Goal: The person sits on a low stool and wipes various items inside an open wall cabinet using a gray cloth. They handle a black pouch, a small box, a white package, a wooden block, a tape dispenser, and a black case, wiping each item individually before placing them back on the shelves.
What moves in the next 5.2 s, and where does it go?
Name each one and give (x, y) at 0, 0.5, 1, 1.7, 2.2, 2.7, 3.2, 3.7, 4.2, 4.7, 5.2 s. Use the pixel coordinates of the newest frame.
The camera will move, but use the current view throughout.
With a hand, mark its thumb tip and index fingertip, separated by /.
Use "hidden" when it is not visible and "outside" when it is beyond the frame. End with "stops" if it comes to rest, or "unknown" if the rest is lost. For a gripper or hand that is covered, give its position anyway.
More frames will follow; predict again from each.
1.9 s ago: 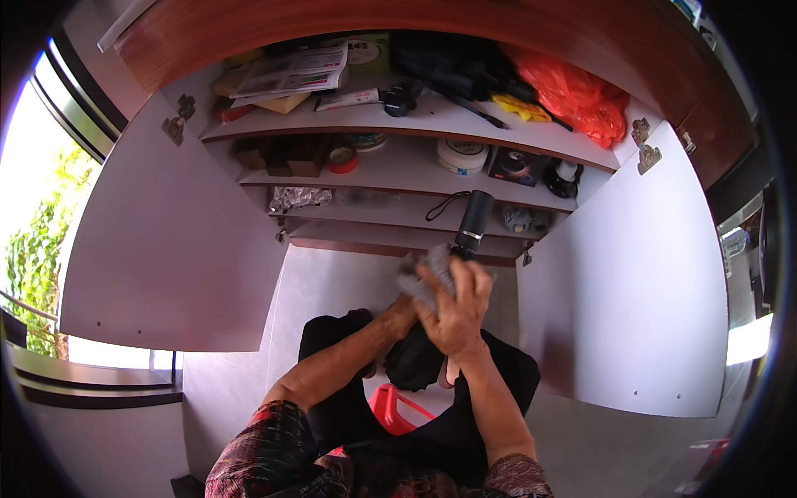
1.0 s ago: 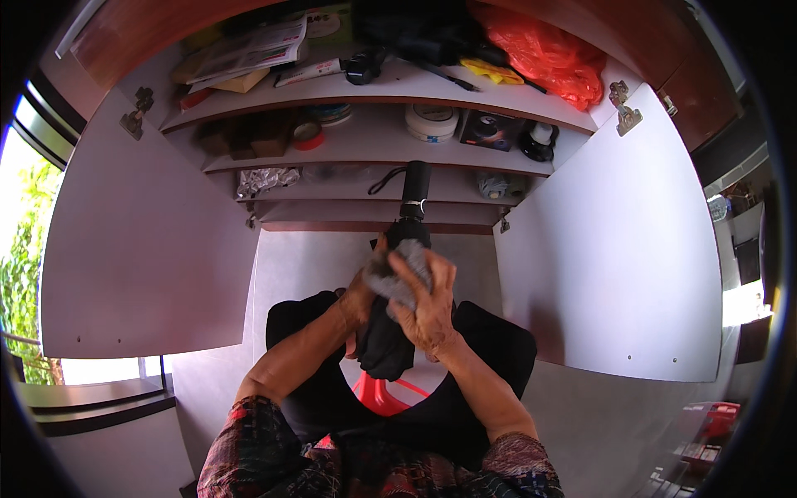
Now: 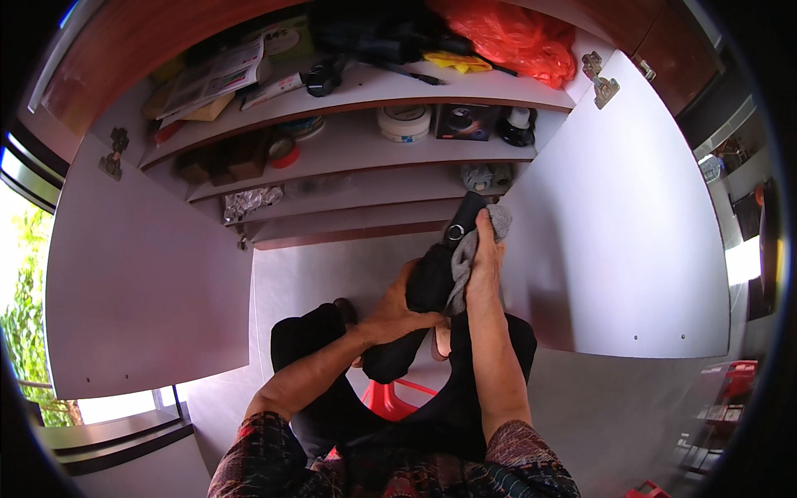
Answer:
black folded umbrella: (426, 286) (418, 304) (411, 301) (411, 289) (386, 271) (398, 282) (405, 304) (401, 301) (387, 269) (386, 270) (365, 267)
gray cloth: (473, 249) (456, 254) (508, 239) (454, 226) (364, 328) (449, 254) (444, 223) (453, 251) (363, 319) (422, 260) (433, 391)
left hand: (444, 321)/(419, 260) (417, 334)/(410, 275) (417, 286)/(423, 273) (397, 267)/(433, 286) (375, 252)/(399, 265) (371, 248)/(412, 256) (395, 276)/(425, 295) (387, 271)/(426, 289) (364, 248)/(402, 261) (362, 233)/(400, 243) (332, 227)/(376, 238)
right hand: (487, 209)/(479, 219) (449, 239)/(454, 226) (537, 217)/(521, 206) (472, 228)/(463, 218) (377, 333)/(366, 315) (455, 254)/(456, 233) (451, 226)/(461, 212) (458, 228)/(454, 220) (377, 343)/(366, 321) (423, 273)/(419, 248) (446, 406)/(424, 399)

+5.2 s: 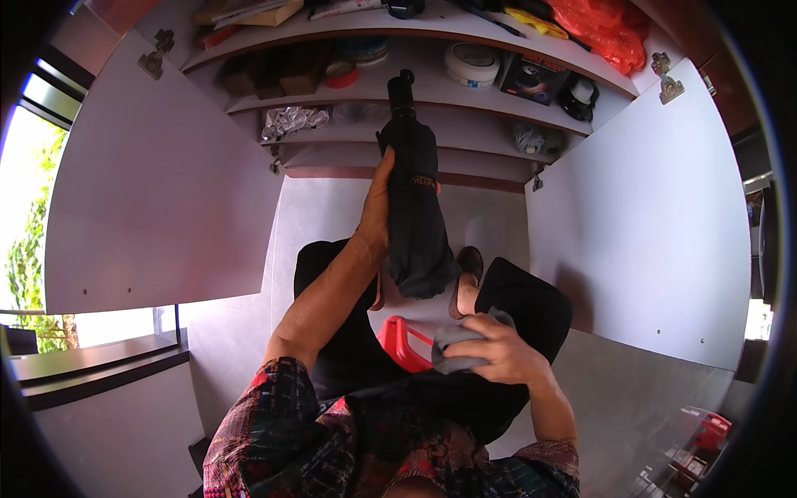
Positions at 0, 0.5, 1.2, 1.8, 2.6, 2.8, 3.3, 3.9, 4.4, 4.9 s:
black folded umbrella: (415, 197) (443, 239) (449, 221) (422, 207) (417, 210) (419, 211) (439, 221) (436, 216) (443, 216) (456, 242)
gray cloth: (461, 341) (474, 215) (445, 270) (425, 329) (424, 323) (463, 262) (424, 333) (464, 287) (452, 253) (493, 198)
left hand: (389, 149)/(431, 170) (440, 198)/(466, 212) (443, 192)/(470, 214) (409, 167)/(449, 181) (404, 165)/(435, 177) (410, 168)/(440, 187) (418, 173)/(440, 189) (418, 174)/(426, 181) (444, 193)/(453, 195) (464, 242)/(475, 212)
right hand: (470, 360)/(452, 348) (474, 225)/(483, 201) (439, 290)/(440, 266) (438, 300)/(441, 269) (430, 345)/(424, 330) (448, 292)/(445, 274) (425, 351)/(411, 345) (463, 306)/(452, 302) (452, 280)/(448, 262) (491, 221)/(486, 199)

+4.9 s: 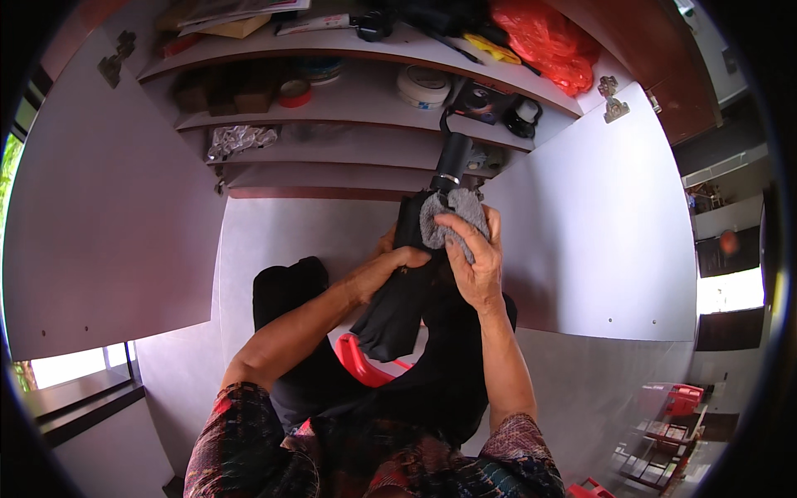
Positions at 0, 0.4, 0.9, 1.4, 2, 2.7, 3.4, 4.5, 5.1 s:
black folded umbrella: (415, 259) (429, 254) (414, 246) (431, 280) (421, 257) (403, 253) (386, 237) (387, 233) (410, 274)
gray cloth: (451, 217) (502, 197) (478, 247) (499, 242) (497, 228) (436, 220) (412, 244) (419, 295) (465, 248)
left hand: (424, 259)/(430, 229) (431, 283)/(424, 219) (398, 274)/(419, 216) (409, 298)/(440, 300) (432, 265)/(438, 253) (398, 230)/(417, 242) (386, 206)/(400, 213) (374, 201)/(410, 214) (417, 251)/(433, 267)
right hand: (449, 238)/(445, 219) (485, 199)/(503, 176) (509, 188)/(499, 184) (513, 222)/(497, 187) (531, 200)/(507, 193) (441, 219)/(414, 219) (415, 267)/(413, 241) (422, 327)/(425, 298) (480, 223)/(486, 206)

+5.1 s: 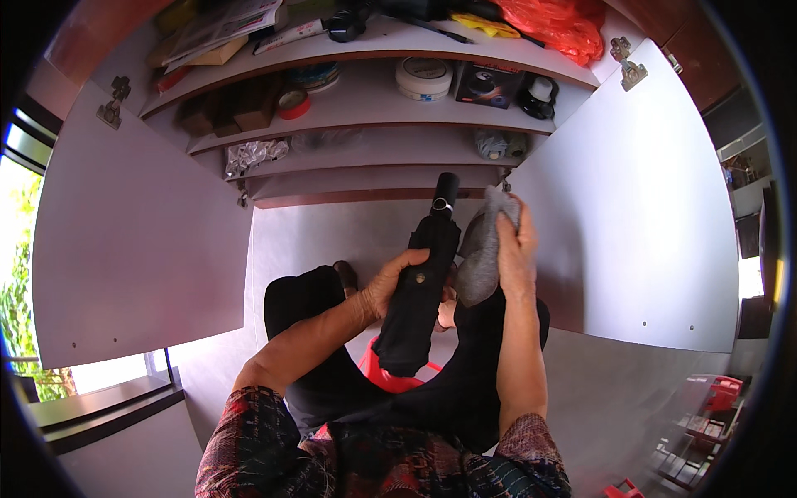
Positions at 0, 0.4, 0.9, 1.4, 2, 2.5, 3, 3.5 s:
black folded umbrella: (421, 279) (438, 219) (441, 170) (447, 162) (445, 150) (441, 147) (437, 142) (431, 138)
gray cloth: (483, 247) (509, 253) (488, 259) (477, 252) (468, 254) (458, 255) (451, 259) (458, 263)
left hand: (427, 253)/(449, 270) (452, 213)/(448, 203) (464, 137)/(450, 133) (462, 131)/(449, 121) (452, 155)/(443, 147) (437, 154)/(436, 146) (436, 151)/(427, 140) (435, 182)/(435, 150)
right hand: (498, 218)/(504, 199) (536, 229)/(532, 213) (503, 247)/(502, 226) (483, 259)/(483, 230) (472, 261)/(471, 232) (461, 265)/(460, 233) (453, 266)/(451, 234) (462, 246)/(463, 223)

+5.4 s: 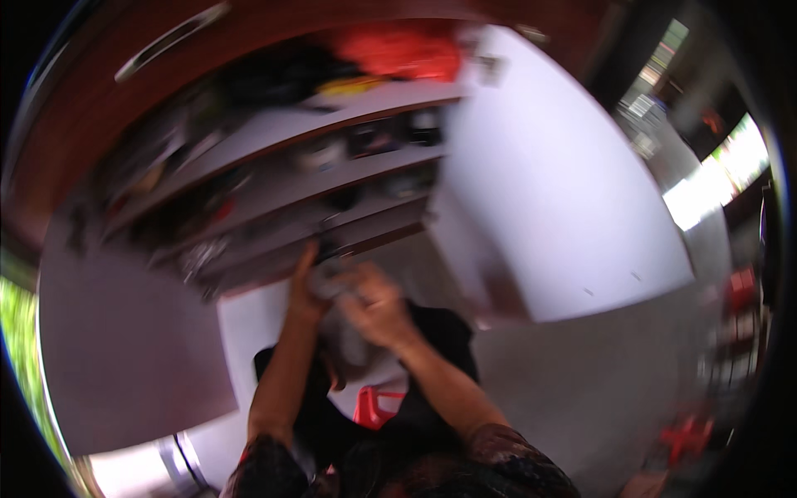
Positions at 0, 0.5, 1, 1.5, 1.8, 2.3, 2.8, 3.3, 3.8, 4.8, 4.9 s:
gray cloth: (342, 311) (368, 276) (357, 287) (369, 288) (358, 292) (379, 284) (344, 271) (352, 264) (353, 269) (360, 284) (359, 285)
black power adapter with wrapped cord: (325, 249) (338, 275) (340, 273) (331, 276) (353, 298) (362, 282) (339, 293) (337, 284) (336, 274) stops
left hand: (308, 244)/(330, 244) (318, 260)/(339, 253) (323, 258)/(344, 251) (309, 256)/(335, 258) (343, 267)/(353, 271) (342, 262)/(354, 270) (325, 264)/(336, 266) (338, 268)/(342, 265) (322, 259)/(341, 254) (349, 273)/(347, 264) (346, 273)/(346, 263)
right hand: (349, 295)/(343, 272) (375, 255)/(375, 238) (357, 269)/(352, 255) (379, 274)/(372, 254) (361, 269)/(360, 249) (392, 249)/(391, 239) (343, 288)/(346, 255) (349, 275)/(354, 248) (361, 273)/(358, 253) (354, 276)/(356, 262) (353, 274)/(355, 260)

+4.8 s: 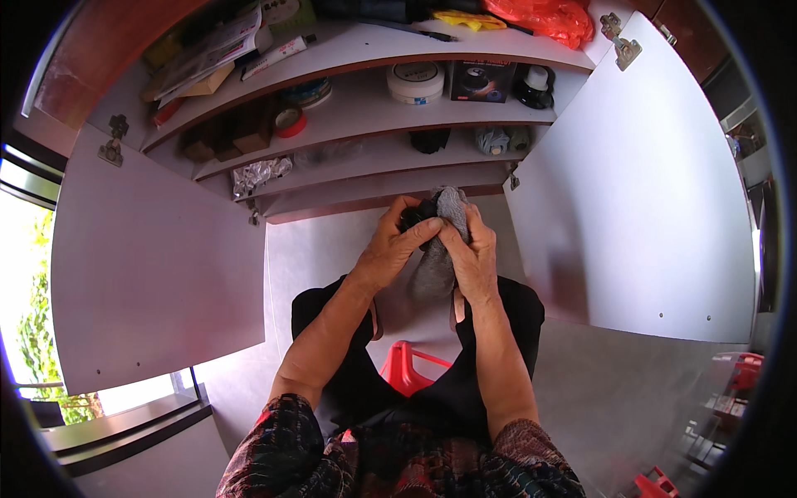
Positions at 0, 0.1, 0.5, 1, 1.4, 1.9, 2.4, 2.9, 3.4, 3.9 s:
gray cloth: (443, 237) (443, 238) (411, 228) (417, 226) (452, 235) (464, 229) (408, 265) (427, 240) (434, 285) (452, 265)
black power adapter with wrapped cord: (418, 215) (418, 217) (406, 203) (412, 197) (410, 209) (427, 222) (406, 211) (421, 206) (434, 211) (362, 156)
left hand: (435, 222)/(431, 211) (432, 221)/(431, 210) (389, 192)/(415, 198) (395, 192)/(423, 198) (392, 191)/(418, 197) (411, 203)/(430, 207) (393, 194)/(413, 206) (421, 208)/(427, 209) (444, 219)/(436, 199) (379, 151)/(358, 146)
right hand: (440, 226)/(445, 211) (439, 224)/(444, 208) (420, 250)/(410, 228) (417, 248)/(420, 224) (451, 243)/(447, 221) (468, 234)/(477, 206) (416, 284)/(411, 251) (427, 274)/(421, 242) (445, 241)/(437, 232) (474, 247)/(459, 228)

